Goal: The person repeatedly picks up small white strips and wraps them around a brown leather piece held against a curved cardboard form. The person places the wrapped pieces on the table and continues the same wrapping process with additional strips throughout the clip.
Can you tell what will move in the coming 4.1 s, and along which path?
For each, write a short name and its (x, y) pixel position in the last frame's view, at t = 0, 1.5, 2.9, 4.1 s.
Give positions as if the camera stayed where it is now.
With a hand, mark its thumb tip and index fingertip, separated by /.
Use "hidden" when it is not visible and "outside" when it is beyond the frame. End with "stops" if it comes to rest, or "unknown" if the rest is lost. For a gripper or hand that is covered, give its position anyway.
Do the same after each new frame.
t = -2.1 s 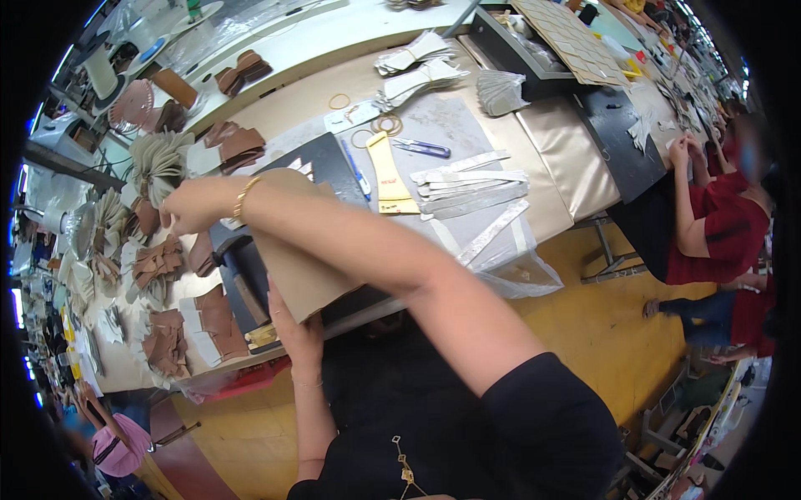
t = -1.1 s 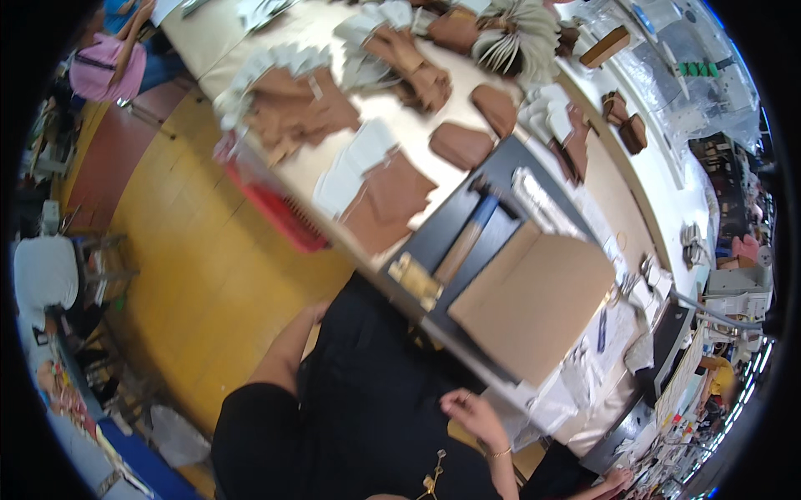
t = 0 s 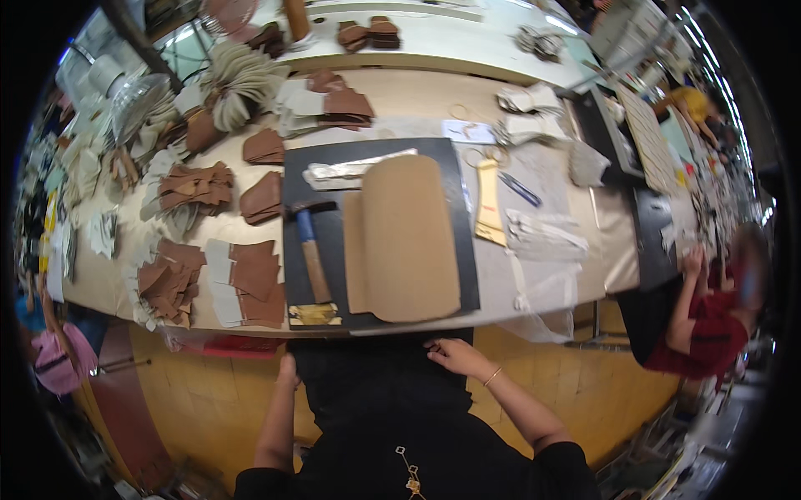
brown leather strip with grey tip: hidden hidden (150, 276) (399, 286)
white strip: hidden (508, 184) (465, 186) (406, 288)
left hand: (292, 347)/(305, 346) (297, 343)/(301, 332) (135, 294)/(131, 281) (364, 260)/(395, 285)
right hand: (431, 355)/(430, 348) (520, 206)/(528, 195) (474, 200)/(472, 189) (420, 285)/(432, 290)

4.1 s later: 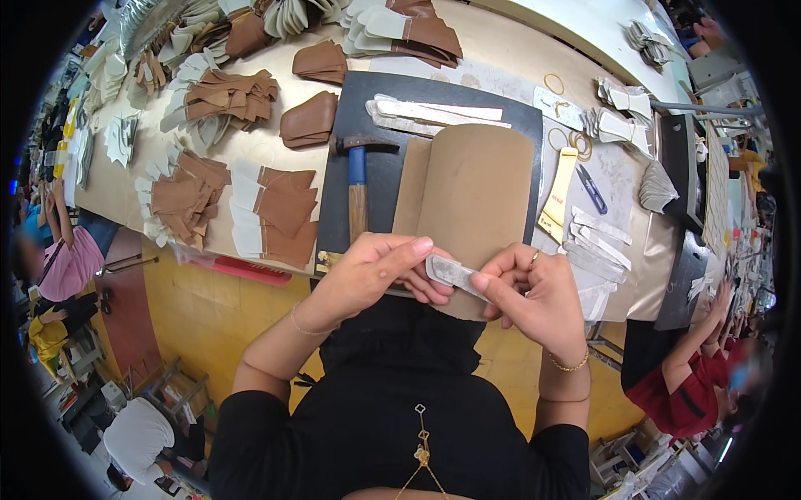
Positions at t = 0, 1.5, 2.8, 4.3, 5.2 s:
brown leather strip with grey tip: (453, 271) (471, 275) (460, 279) stops
white strip: (461, 276) (472, 284) (463, 289) (452, 293) (455, 289)
left hand: (424, 235)/(447, 264) (438, 267)/(441, 271) (415, 266)/(416, 268) (399, 264)/(398, 262) (404, 261)/(402, 261)
right hand: (476, 278)/(486, 284) (489, 284)/(501, 286) (498, 301)/(511, 300) (498, 279)/(495, 280) (507, 272)/(504, 262)

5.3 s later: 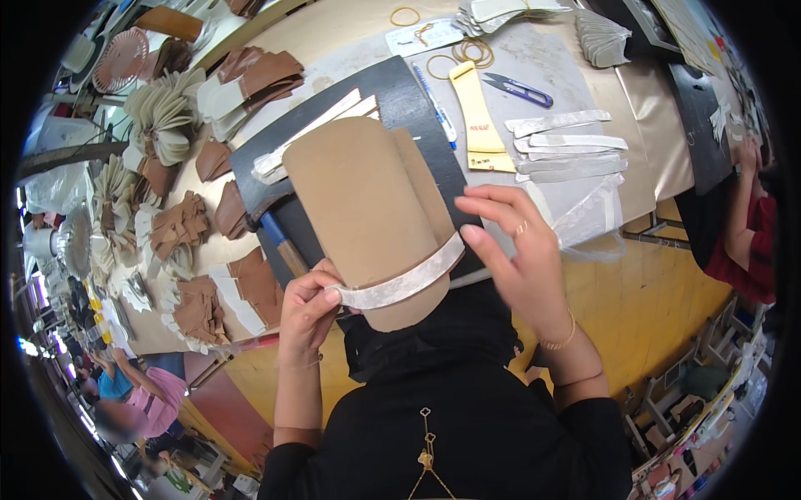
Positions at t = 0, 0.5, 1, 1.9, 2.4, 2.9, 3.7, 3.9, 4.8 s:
brown leather strip with grey tip: (403, 285) (378, 291) (401, 283) (300, 149) stops
white strip: (405, 286) (379, 297) (403, 287) (300, 146) stops
brown leather strip with grey tip: hidden hidden hidden hidden hidden (162, 212) (160, 217) (297, 350) (369, 284)
white strip: hidden hidden hidden hidden (546, 187) (550, 204) (577, 231) (590, 223) (370, 304)
left hand: (335, 294)/(341, 293) (343, 290)/(345, 288) (339, 295)/(343, 289) (268, 156)/(265, 146) (162, 248)/(164, 245) (156, 211)/(152, 214) (146, 229)/(151, 224) (243, 333)/(228, 311) (310, 271)/(362, 281)
right hand: (454, 251)/(454, 219) (388, 334)/(373, 288) (466, 294)/(481, 207) (558, 211)/(553, 202) (562, 210)/(554, 196) (574, 257)/(576, 247) (583, 204)/(582, 197) (609, 181)/(605, 181) (376, 298)/(394, 291)

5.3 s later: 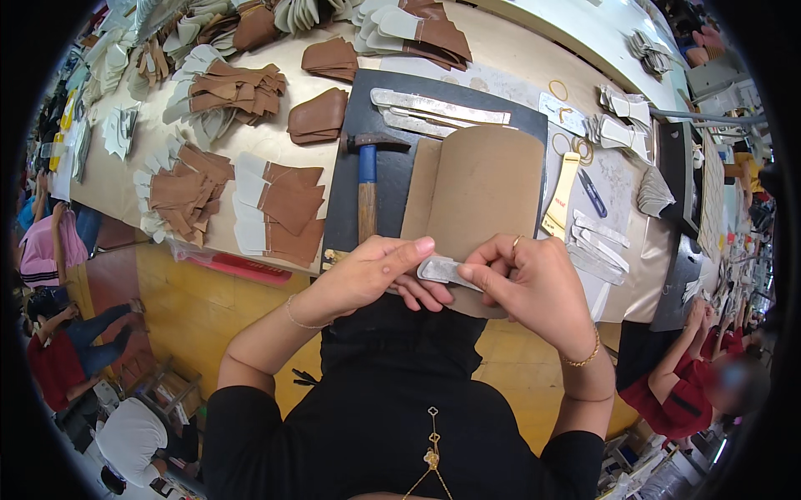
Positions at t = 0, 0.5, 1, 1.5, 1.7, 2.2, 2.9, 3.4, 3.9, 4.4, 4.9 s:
brown leather strip with grey tip: (451, 269) (455, 274) (473, 270) (475, 272) (476, 272) (475, 270) (481, 272) (478, 272) (481, 273) stops
white strip: (453, 272) (456, 273) (482, 280) (481, 281) (482, 281) (481, 281) (486, 281) (478, 281) (478, 280) (486, 271) (482, 275)
left hand: (428, 236)/(444, 276) (437, 261)/(447, 277) (437, 264)/(445, 278) (434, 265)/(440, 278) (433, 263)/(440, 277) (444, 265)/(436, 271) (416, 260)/(415, 265) (412, 256)/(409, 260) (404, 253)/(403, 256) (403, 261)/(407, 265) (413, 258)/(411, 261)
right hand: (468, 267)/(478, 269) (466, 266)/(477, 266) (493, 282)/(504, 278) (499, 282)/(510, 284) (499, 283)/(512, 286) (499, 283)/(515, 284) (519, 294)/(529, 289) (502, 277)/(505, 282) (505, 274)/(497, 275) (446, 336)/(472, 275) (447, 315)/(496, 271)

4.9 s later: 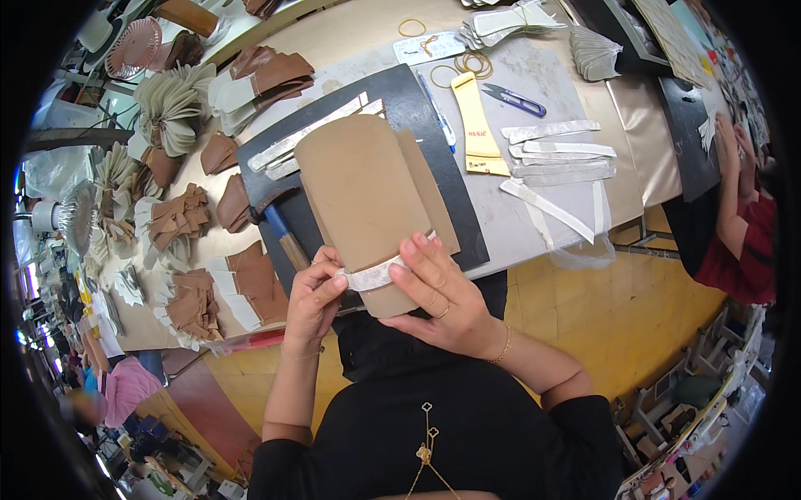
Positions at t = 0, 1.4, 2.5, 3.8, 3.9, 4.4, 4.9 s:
brown leather strip with grey tip: (388, 264) (287, 157) (299, 149) stops
white strip: (388, 271) (287, 153) (299, 145) stops
brown leather strip with grey tip: hidden hidden (186, 308) (398, 253) (398, 254) (406, 266) (404, 257)
white strip: (548, 207) (544, 188) (546, 186) (523, 181) (514, 182) (432, 196) (390, 281)
left hand: (342, 279)/(346, 282) (266, 151)/(264, 161) (173, 307)/(172, 314) (357, 276)/(346, 276) (358, 279)/(347, 279) (354, 266)/(355, 268) (338, 257)/(367, 268)
right hand: (393, 317)/(393, 263) (548, 197)/(552, 187) (557, 194)/(556, 189) (544, 199)/(542, 196) (526, 203)/(525, 200) (452, 211)/(453, 209) (416, 273)/(429, 271)

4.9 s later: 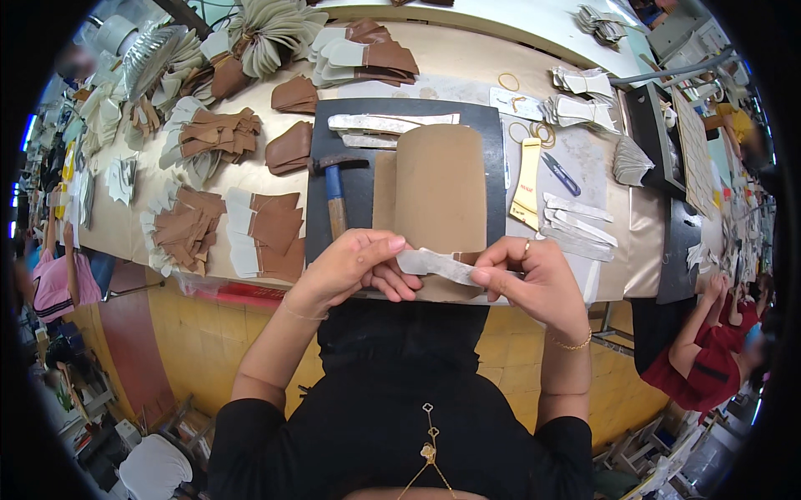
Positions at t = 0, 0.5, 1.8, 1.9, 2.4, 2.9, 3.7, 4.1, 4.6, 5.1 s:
brown leather strip with grey tip: (453, 259) (437, 259) (443, 256) (443, 256) (440, 258) (436, 262) (429, 269) (431, 263) (442, 258) (439, 257)
white strip: (453, 270) (440, 266) (444, 264) (444, 265) (442, 268) (436, 270) (429, 275) (430, 270) (443, 264) (439, 265)
left hand: (398, 235)/(411, 257) (396, 235)/(413, 261) (404, 253)/(411, 263) (405, 254)/(410, 263) (392, 258)/(396, 265) (390, 256)/(392, 262) (381, 257)/(382, 264) (383, 251)/(384, 259) (380, 254)/(385, 259) (387, 253)/(389, 259)
right hand: (476, 271)/(481, 274) (452, 265)/(467, 271) (463, 261)/(476, 264) (462, 263)/(477, 266) (476, 270)/(487, 271) (472, 264)/(483, 271) (474, 258)/(473, 257) (477, 259)/(469, 255) (405, 310)/(412, 258) (468, 298)/(480, 240)

